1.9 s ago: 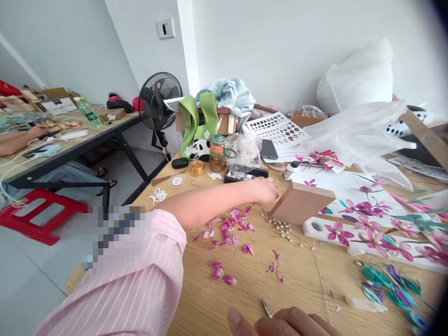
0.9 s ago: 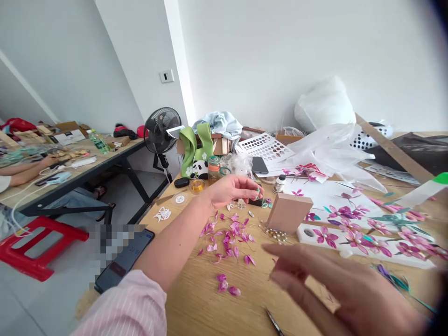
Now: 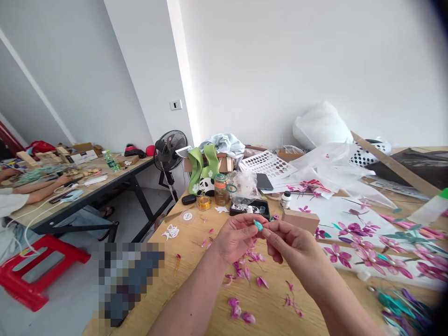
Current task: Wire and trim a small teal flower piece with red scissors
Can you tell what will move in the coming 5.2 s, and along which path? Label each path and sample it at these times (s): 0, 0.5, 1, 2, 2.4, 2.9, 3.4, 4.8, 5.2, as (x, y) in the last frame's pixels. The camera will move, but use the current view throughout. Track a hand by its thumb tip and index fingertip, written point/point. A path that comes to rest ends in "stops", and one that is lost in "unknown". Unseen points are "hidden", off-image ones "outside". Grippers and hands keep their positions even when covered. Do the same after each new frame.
small teal flower piece on wire: (258, 226) (262, 221) (264, 220) (267, 224) (265, 224) (270, 227) (269, 226) (270, 226) (274, 228)
left hand: (258, 229)/(261, 219) (269, 227)/(267, 222) (268, 223)/(268, 220) (267, 222)/(265, 222) (267, 221)/(263, 222) (270, 227)/(270, 228) (270, 228)/(269, 230) (270, 224)/(266, 227) (274, 226)/(270, 229)
right hand: (261, 226)/(260, 235) (268, 229)/(266, 231) (273, 220)/(272, 240) (268, 224)/(268, 227) (273, 224)/(270, 226) (271, 228)/(271, 225) (270, 228)/(273, 232) (274, 224)/(273, 228) (274, 225)/(274, 233)

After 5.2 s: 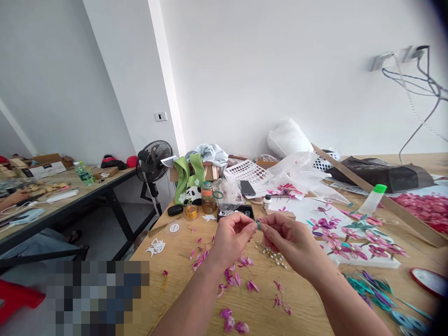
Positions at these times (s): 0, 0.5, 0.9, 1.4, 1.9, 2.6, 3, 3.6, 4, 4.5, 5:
small teal flower piece on wire: (258, 226) (260, 224) (258, 225) (254, 222) (260, 229) (248, 217) (251, 218) (247, 216) (245, 215) stops
left hand: (259, 223)/(256, 228) (260, 224)/(259, 222) (258, 222)/(253, 227) (253, 220)/(249, 225) (259, 228)/(256, 231) (249, 216)/(245, 222) (252, 217)/(249, 224) (248, 215)/(244, 222) (248, 214)/(244, 222) stops
right hand: (259, 222)/(259, 230) (260, 222)/(261, 230) (262, 221)/(259, 226) (254, 225)/(256, 223) (260, 220)/(263, 232) (261, 216)/(263, 226) (255, 218)/(255, 225) (252, 221)/(256, 230) (254, 232)/(256, 234) (253, 221)/(252, 222) (250, 230)/(250, 234)

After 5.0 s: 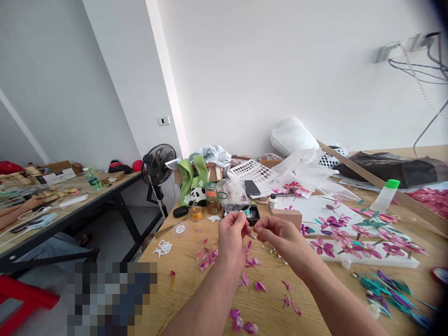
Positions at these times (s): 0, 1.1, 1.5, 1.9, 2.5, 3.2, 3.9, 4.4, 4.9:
small teal flower piece on wire: (247, 213) (250, 216) (249, 218) (246, 215) (239, 214) (236, 211) (233, 212) (233, 211) (240, 208)
left hand: (249, 212)/(246, 222) (250, 215)/(248, 222) (248, 217)/(248, 222) (245, 213)/(243, 220) (239, 211)/(238, 219) (236, 208)/(236, 214) (233, 209)/(232, 216) (232, 206)/(231, 214) (237, 205)/(236, 211)
right hand: (255, 229)/(256, 233) (258, 221)/(254, 223) (255, 228)/(254, 232) (254, 231)/(256, 237) (248, 230)/(252, 236) (248, 227)/(249, 230) (241, 232)/(244, 236) (240, 233)/(242, 240) (258, 216)/(256, 218)

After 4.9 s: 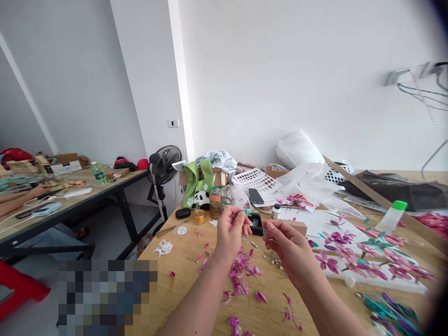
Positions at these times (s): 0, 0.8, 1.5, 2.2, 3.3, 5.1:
small teal flower piece on wire: (248, 214) (264, 224) (267, 230) (266, 229) (268, 227) (279, 245)
left hand: (245, 211)/(244, 217) (262, 222)/(258, 226) (265, 227)/(261, 230) (265, 226)/(260, 230) (269, 227)/(263, 231) (281, 244)/(273, 247)
right hand: (265, 223)/(263, 225) (267, 227)/(266, 215) (277, 223)/(272, 232) (271, 226)/(270, 233) (276, 221)/(271, 243) outside

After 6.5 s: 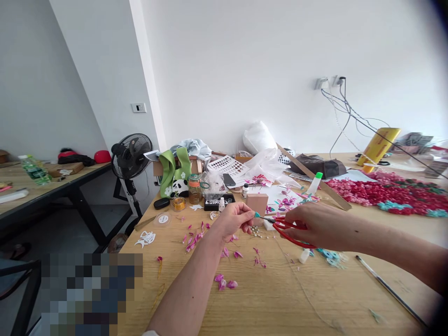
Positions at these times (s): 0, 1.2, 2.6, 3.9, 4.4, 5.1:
red-handled scissors: (286, 227) (292, 229) (289, 229) (292, 235) (293, 237) (290, 238)
right hand: (282, 227)/(301, 236) (285, 228)/(306, 238) (283, 227)/(298, 235) (286, 233)/(312, 242) (289, 243)/(287, 253) (284, 238)/(280, 253)

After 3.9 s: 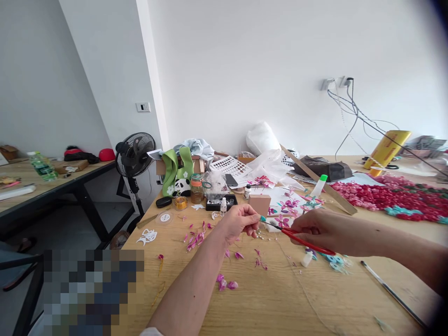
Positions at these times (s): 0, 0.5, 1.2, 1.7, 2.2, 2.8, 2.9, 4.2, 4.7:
red-handled scissors: (295, 237) (296, 239) (293, 240) (292, 242) (293, 245) stops
right hand: (289, 235)/(315, 245) (292, 245)/(289, 255) (287, 240)/(282, 255) (288, 235)/(286, 258) (286, 240)/(285, 262) (287, 236)/(289, 261) stops

